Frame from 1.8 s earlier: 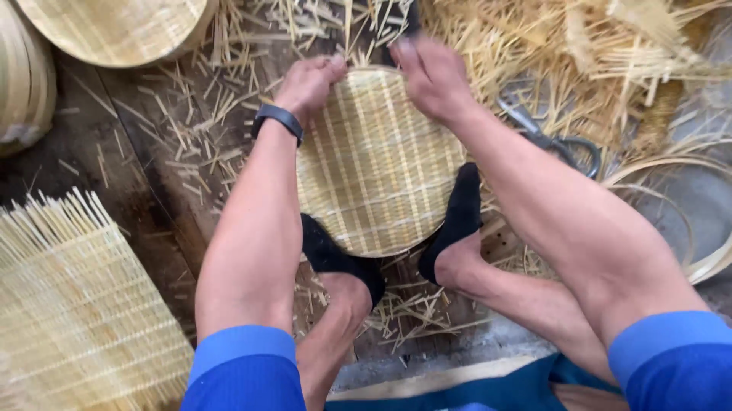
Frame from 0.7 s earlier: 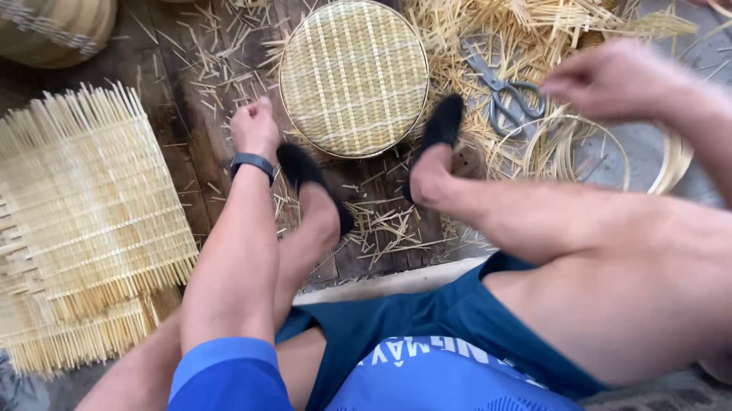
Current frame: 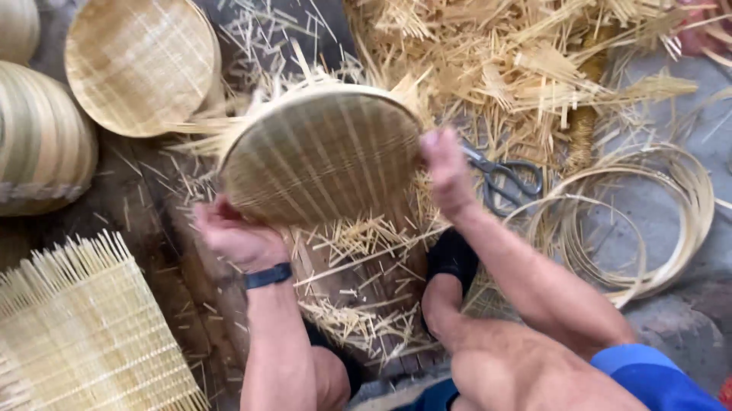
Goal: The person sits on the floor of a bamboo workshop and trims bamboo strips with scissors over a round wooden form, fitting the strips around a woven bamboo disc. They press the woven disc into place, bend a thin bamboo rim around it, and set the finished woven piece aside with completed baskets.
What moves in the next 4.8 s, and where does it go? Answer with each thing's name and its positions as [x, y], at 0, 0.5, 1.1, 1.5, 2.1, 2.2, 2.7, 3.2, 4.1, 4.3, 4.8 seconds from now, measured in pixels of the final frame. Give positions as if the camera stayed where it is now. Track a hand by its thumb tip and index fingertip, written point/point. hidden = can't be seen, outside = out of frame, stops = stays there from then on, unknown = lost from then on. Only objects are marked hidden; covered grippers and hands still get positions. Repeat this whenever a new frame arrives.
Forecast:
round woven bamboo tray: [323, 154] [348, 187] [355, 178] [333, 178] [346, 188] [346, 191] [350, 188] [351, 191] [345, 195] [340, 197] [351, 200]
dark round wooden form: hidden [349, 187] [358, 179] [336, 178] [349, 188] [350, 191] [353, 188] [353, 191] [346, 195] [340, 197] [351, 201]
large metal scissors: [492, 171] [492, 171] [493, 156] [500, 169] [434, 177] [435, 178] [436, 154] [434, 150] [421, 141] [394, 138] [414, 145]
left hand: [198, 207]/[230, 192] [265, 174]/[258, 176] [387, 179]/[307, 160] [364, 202]/[293, 153] [376, 217]/[328, 153] [376, 215]/[326, 152] [381, 212]/[327, 153] [380, 215]/[331, 150] [381, 177]/[302, 173] [351, 151]/[296, 165] [386, 178]/[361, 162]
right hand: [421, 145]/[427, 145] [457, 162]/[445, 164] [507, 176]/[519, 155] [510, 200]/[518, 186] [433, 204]/[459, 182] [436, 200]/[461, 182] [441, 170]/[464, 160] [450, 158]/[463, 151] [426, 159]/[451, 141] [430, 149]/[432, 130] [436, 151]/[450, 140]

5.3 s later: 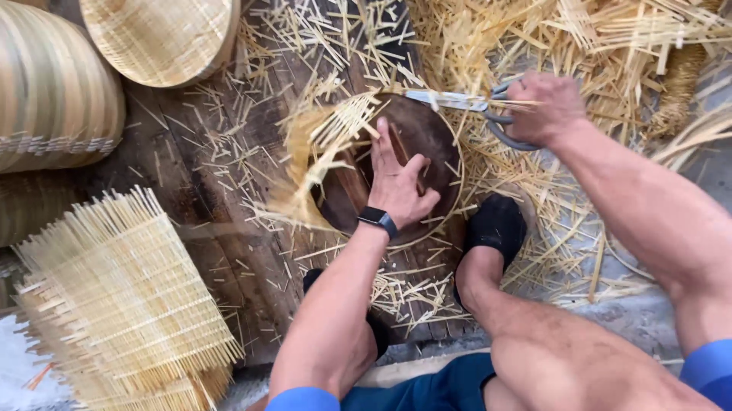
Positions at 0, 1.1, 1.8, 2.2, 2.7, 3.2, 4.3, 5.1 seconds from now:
round woven bamboo tray: [383, 169] [394, 165] [386, 169] [386, 164] [393, 176] [388, 179] [383, 184] [394, 171]
dark round wooden form: [383, 169] [394, 165] [386, 169] [386, 164] [393, 176] [388, 179] [383, 184] [394, 173]
large metal scissors: [478, 104] [463, 97] [475, 123] [449, 98] [476, 112] [476, 102] [467, 103] [526, 164]
left hand: [433, 185]/[424, 155] [403, 211]/[418, 153] unknown
right hand: [506, 106]/[518, 102] [501, 94]/[511, 86] [500, 132]/[517, 135] [496, 106]/[496, 91] [515, 114]/[524, 112] [501, 120]/[519, 119] [504, 111]/[507, 115] [522, 188]/[546, 175]

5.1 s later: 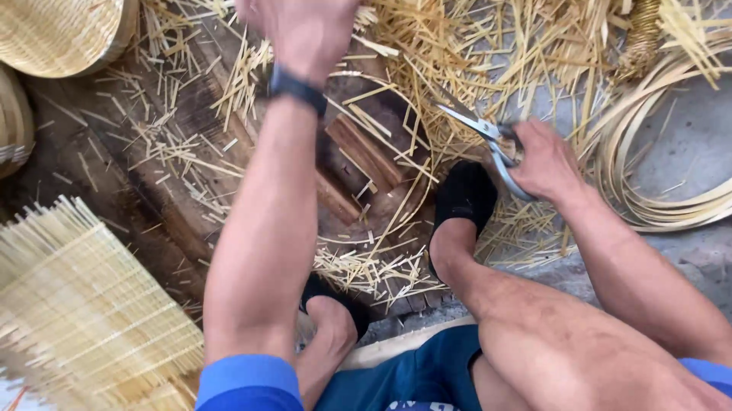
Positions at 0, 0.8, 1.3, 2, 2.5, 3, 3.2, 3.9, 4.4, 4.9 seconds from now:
round woven bamboo tray: [352, 160] [344, 167] [347, 171] [342, 153] [345, 155] [338, 146] [339, 153] [339, 147] [339, 149] [319, 129]
dark round wooden form: [352, 162] [344, 167] [348, 171] [339, 152] [340, 153] [339, 149] [339, 149] [339, 149] [339, 149] [319, 129]
large metal scissors: [489, 132] [433, 86] [422, 91] [482, 68] [528, 51] stops
right hand: [489, 159]/[514, 140] [448, 96]/[480, 72] [435, 99]/[465, 73] [668, 177]/[657, 169] [518, 255]/[493, 205] [417, 129]/[420, 118] [416, 137]/[418, 130] [415, 153]/[417, 148] [408, 157]/[413, 152] [395, 140]/[399, 138]

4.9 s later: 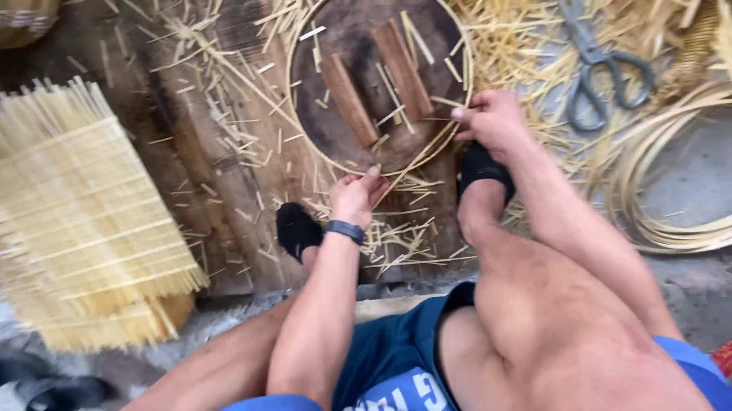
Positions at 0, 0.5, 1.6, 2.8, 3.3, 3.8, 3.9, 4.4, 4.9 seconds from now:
round woven bamboo tray: [380, 82] [371, 77] [241, 26] [335, 17] outside outside outside stops
dark round wooden form: [380, 82] [370, 74] [441, 99] [331, 52] [331, 52] [331, 52] [331, 52] [331, 52] hidden
square woven bamboo mat: [86, 200] [86, 200] [86, 200] [86, 200] [86, 200] [86, 200] [86, 200] [103, 192] [352, 59]
left hand: [374, 169]/[369, 172] [351, 149]/[347, 147] outside/[135, 61] [362, 148]/[379, 116] outside outside outside [194, 183]/[146, 174] [365, 158]/[375, 117]
right hand: [454, 111]/[458, 110] [434, 71]/[449, 42] [460, 131]/[441, 118] [489, 151]/[481, 146] unknown

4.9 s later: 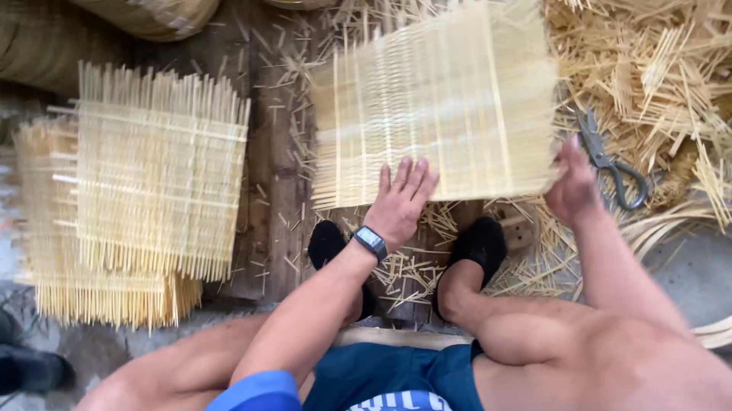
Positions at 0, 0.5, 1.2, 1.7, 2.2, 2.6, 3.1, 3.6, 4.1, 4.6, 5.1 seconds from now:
square woven bamboo mat: [435, 108] [434, 102] [446, 124] [446, 136] [452, 116] [458, 114] [462, 113] [448, 141] stops
thin bamboo hoop: hidden hidden hidden hidden hidden hidden [711, 324] outside [572, 142] [514, 142] [478, 134]
left hand: [407, 190]/[428, 159] [348, 122]/[340, 118] [358, 137]/[354, 129] [417, 211]/[443, 162] [426, 216]/[446, 165] [434, 212]/[453, 161] [436, 209]/[456, 163] outside/[674, 95] [405, 55]/[445, 91] [389, 55]/[388, 98] [358, 65]/[361, 97]
right hand: [569, 142]/[541, 136] [508, 131]/[508, 120] [515, 153]/[517, 136] [519, 152]/[523, 138] [638, 275]/[649, 277] [681, 272]/[717, 276] outside [723, 137]/outside [658, 59]/[668, 18] [696, 74]/[639, 98] [634, 94]/[621, 145]

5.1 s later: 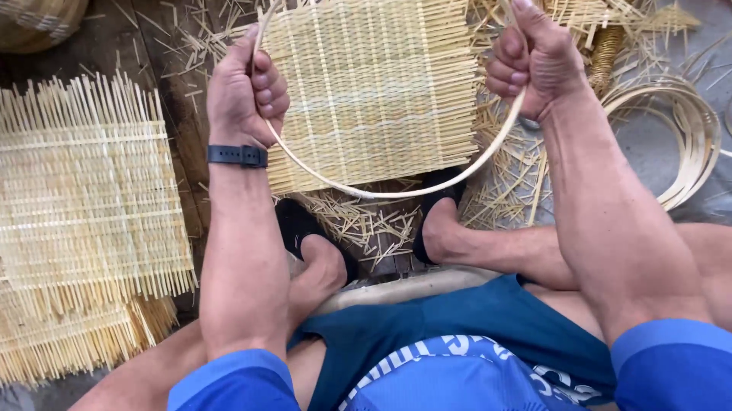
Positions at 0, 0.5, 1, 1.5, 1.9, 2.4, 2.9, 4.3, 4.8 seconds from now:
square woven bamboo mat: [364, 91] [364, 91] [364, 91] [364, 91] [364, 91] [364, 91] [371, 65] [352, 72] [346, 87]
thin bamboo hoop: [389, 74] [366, 59] [351, 87] [355, 94] [358, 98] [361, 110] [381, 88] [360, 108] [347, 97]
left hand: [243, 26]/[257, 62] [233, 64]/[256, 66] [269, 103]/[264, 98] [277, 105]/[272, 102] [282, 113]/[276, 108] [285, 107]/[272, 98] [351, 34]/[343, 30] [310, 29]/[299, 61] [262, 29]/[268, 76]
right hand: outside/[523, 52] [495, 6]/[479, 38] [428, 62]/[431, 47] [436, 64]/[442, 63] [432, 73]/[437, 65] [419, 97]/[433, 72] [349, 166]/[338, 122] [396, 27]/[404, 61] outside/[482, 16]

